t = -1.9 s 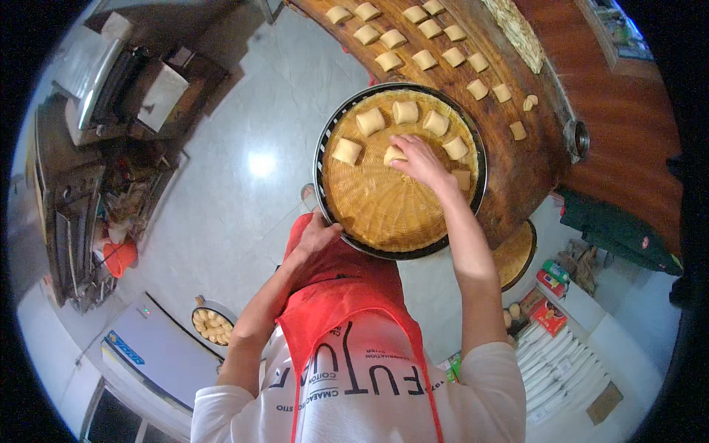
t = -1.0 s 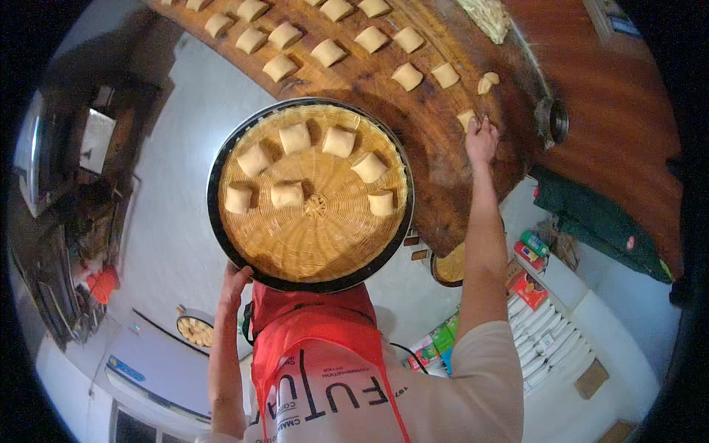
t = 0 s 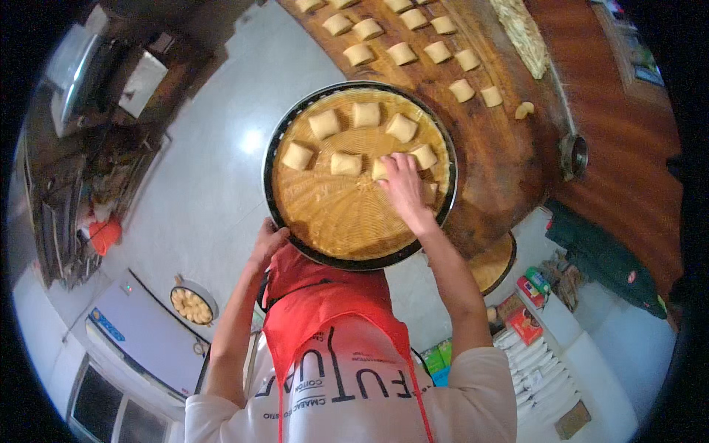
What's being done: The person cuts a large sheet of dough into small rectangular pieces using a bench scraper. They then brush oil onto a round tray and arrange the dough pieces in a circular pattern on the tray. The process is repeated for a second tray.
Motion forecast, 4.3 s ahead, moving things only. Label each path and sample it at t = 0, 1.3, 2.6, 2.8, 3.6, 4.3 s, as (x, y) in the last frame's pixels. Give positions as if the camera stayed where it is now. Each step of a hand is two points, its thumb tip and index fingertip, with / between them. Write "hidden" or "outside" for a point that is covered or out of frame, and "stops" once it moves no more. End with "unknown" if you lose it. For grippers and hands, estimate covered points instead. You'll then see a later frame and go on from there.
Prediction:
round steamer tray with woven liner: (360, 175) (367, 173) (362, 174) (361, 174) (371, 164) (373, 162)
small rectangular dough piece: (381, 169) (392, 159) stops
small rectangular dough piece: (461, 90) (301, 195) (303, 188) stops
small rectangular dough piece: (491, 96) (491, 96) (491, 96) (484, 98) (362, 212) (336, 214)
left hand: (288, 230)/(283, 224) (303, 227)/(288, 217) (292, 231)/(294, 220) (293, 232)/(290, 223) (305, 220)/(304, 203) (310, 212)/(307, 216)
right hand: (378, 182)/(384, 155) (300, 202)/(313, 178) (486, 108)/(499, 103) (485, 99)/(495, 100) (359, 211)/(367, 195) (334, 216)/(350, 198)

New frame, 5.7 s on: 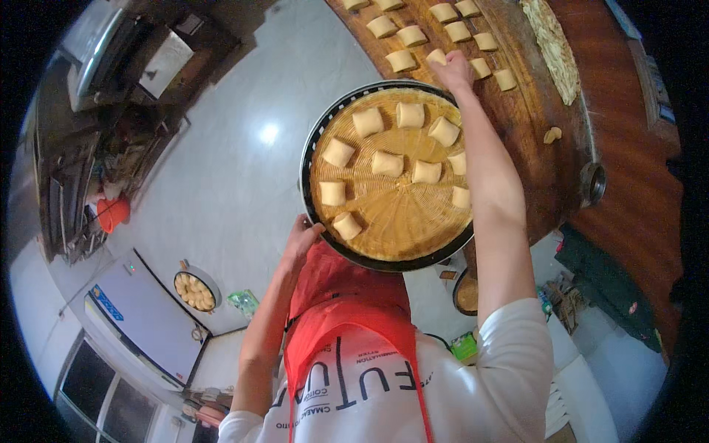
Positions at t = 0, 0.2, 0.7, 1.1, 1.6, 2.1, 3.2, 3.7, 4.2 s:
small rectangular dough piece: (438, 59) (442, 112) (380, 238) stops
small rectangular dough piece: (401, 61) (401, 61) (401, 61) (401, 61) (400, 62) (469, 197) (446, 227) stops
small rectangular dough piece: (480, 69) (480, 69) (480, 69) (480, 69) (480, 69) (480, 69) (480, 69) (475, 73) (417, 237)
right hand: (426, 61)/(445, 60) (432, 128)/(450, 104) (378, 251)/(386, 232) (380, 239)/(389, 214) (395, 63)/(409, 55) (462, 197)/(471, 181) (494, 119)/(502, 111) (469, 82)/(486, 74) (415, 240)/(428, 235)

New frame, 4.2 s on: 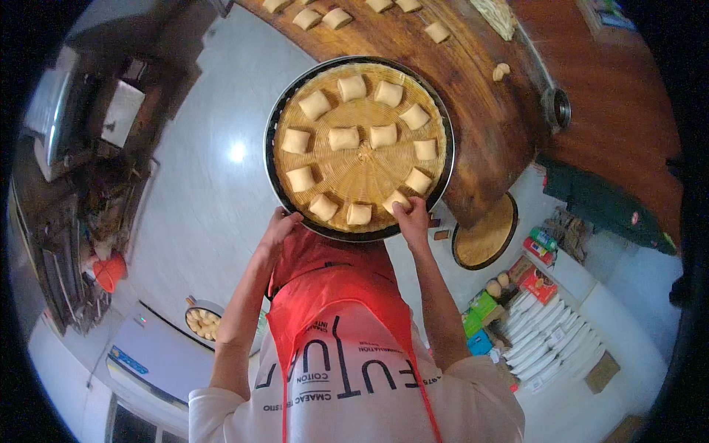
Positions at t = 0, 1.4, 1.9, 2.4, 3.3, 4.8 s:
round steamer tray with woven liner: (359, 148) (364, 146) (428, 135) (439, 132) stops
small rectangular dough piece: (395, 203) (405, 180) stops
small rectangular dough piece: (409, 4) (409, 4) (409, 4) (409, 4) (409, 4) (436, 123)
left hand: (300, 215)/(299, 209) (295, 217)/(300, 213) (358, 98)/(348, 91) (333, 75)/(340, 70) (376, 6)/(380, 4) (410, 129)/(425, 111)
right hand: (394, 206)/(407, 198) (432, 93)/(429, 92) (487, 187)/(478, 185) (479, 86)/(490, 86) (425, 52)/(445, 58) (424, 123)/(421, 128)

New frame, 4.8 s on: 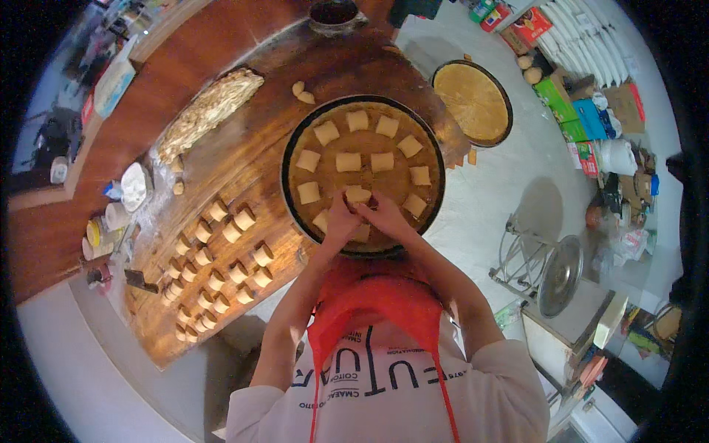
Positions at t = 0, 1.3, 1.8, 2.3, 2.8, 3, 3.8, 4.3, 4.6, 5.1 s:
round steamer tray with woven liner: (363, 175) (363, 175) (363, 175) (371, 170) (371, 173) (389, 189) (467, 251) (499, 283) (500, 288) (503, 282)
small rectangular dough piece: (382, 162) (379, 163) (383, 164) (523, 301) stops
small rectangular dough piece: (357, 195) (352, 194) (515, 276) stops
left hand: (361, 210)/(345, 190) (346, 213)/(344, 186) (314, 239)/(293, 224) (314, 211)/(307, 209) (304, 198)/(303, 207) (317, 203)/(316, 212) (440, 226)/(422, 219) (517, 246)/(499, 240) (530, 250)/(515, 239) (531, 246)/(517, 237)
right hand: (356, 207)/(360, 196) (385, 175)/(385, 151) (393, 167)/(397, 142) (433, 115)/(443, 111) (440, 130)/(448, 127) (465, 168)/(472, 168) (500, 263)/(506, 260) (508, 325)/(501, 327) (498, 340)/(485, 339) (503, 335)/(494, 333)

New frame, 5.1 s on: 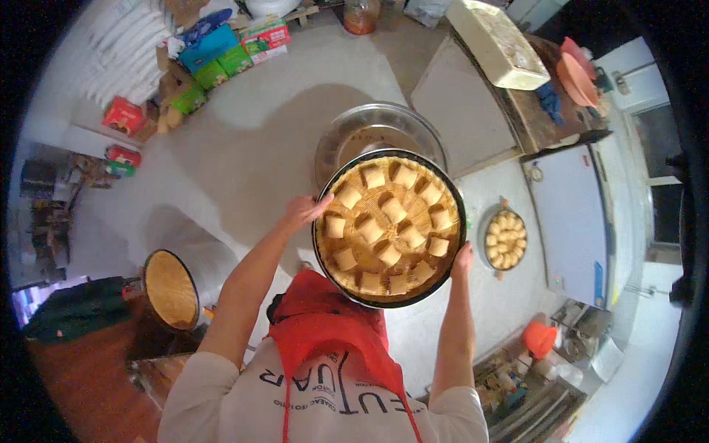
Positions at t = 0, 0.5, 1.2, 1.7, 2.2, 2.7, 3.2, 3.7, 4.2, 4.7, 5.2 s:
round steamer tray with woven liner: (172, 290) (172, 290) (172, 290) (172, 290) (172, 290) (172, 290) (172, 290) (172, 290) (208, 307) (190, 308) (130, 283)
left hand: (331, 199)/(320, 209) (315, 224)/(299, 228) (311, 228)/(313, 221) (275, 332)/(271, 331) (225, 288)/(227, 285) (229, 312)/(235, 313) (219, 313)/(224, 312) (193, 339)/(187, 349) (237, 339)/(245, 340) (229, 327)/(237, 336) (192, 302)/(204, 311)
right hand: (469, 241)/(462, 245) (461, 219)/(459, 225) (446, 217)/(450, 218) (446, 212)/(448, 209) (293, 211)/(291, 204) (219, 184)/(221, 183) (185, 176)/(189, 174) (213, 162)/(220, 158) (167, 156)/(174, 153) (159, 168)/(167, 165) (181, 169)/(186, 170)

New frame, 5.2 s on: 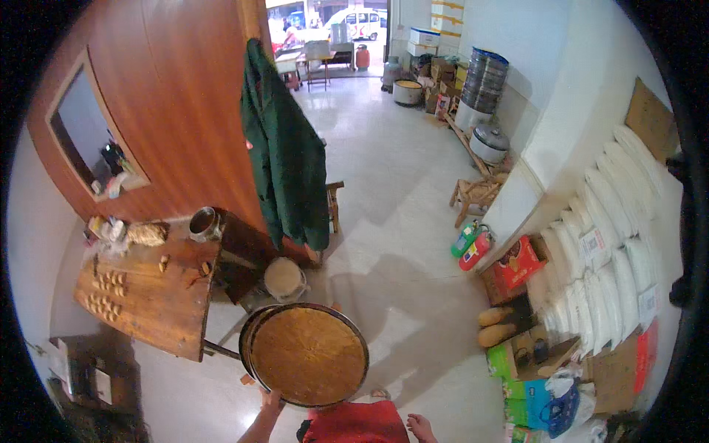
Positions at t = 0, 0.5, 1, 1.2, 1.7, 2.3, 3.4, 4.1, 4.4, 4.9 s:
round steamer tray with woven liner: (307, 356) (350, 386) (274, 414) (236, 422) (164, 386) (166, 354) (183, 365) (187, 359) (189, 355) (181, 350)
pair of dough end scraps: (163, 262) (163, 262) (163, 262) (163, 262) (163, 262) (163, 262) (206, 294) (211, 274) stops
red oil brush: (195, 280) (195, 280) (195, 280) (195, 280) (195, 280) (195, 280) (195, 280) (195, 280) (221, 314) (194, 324)
left hand: (275, 386)/(267, 380) (300, 421)/(285, 404) outside/(232, 436) outside (172, 433)/(162, 421) (161, 385)/(160, 375) (165, 389)/(160, 372) (164, 374)/(165, 364) (164, 367)/(163, 358) (160, 363)/(158, 353)
right hand: (407, 417)/(406, 416) (419, 340)/(416, 343) (335, 347)/(348, 338) (282, 345)/(301, 336) (187, 328)/(198, 328) (197, 313)/(208, 318) (208, 299)/(214, 289) (272, 345)/(270, 331) (266, 332)/(264, 322) (268, 329)/(263, 329)

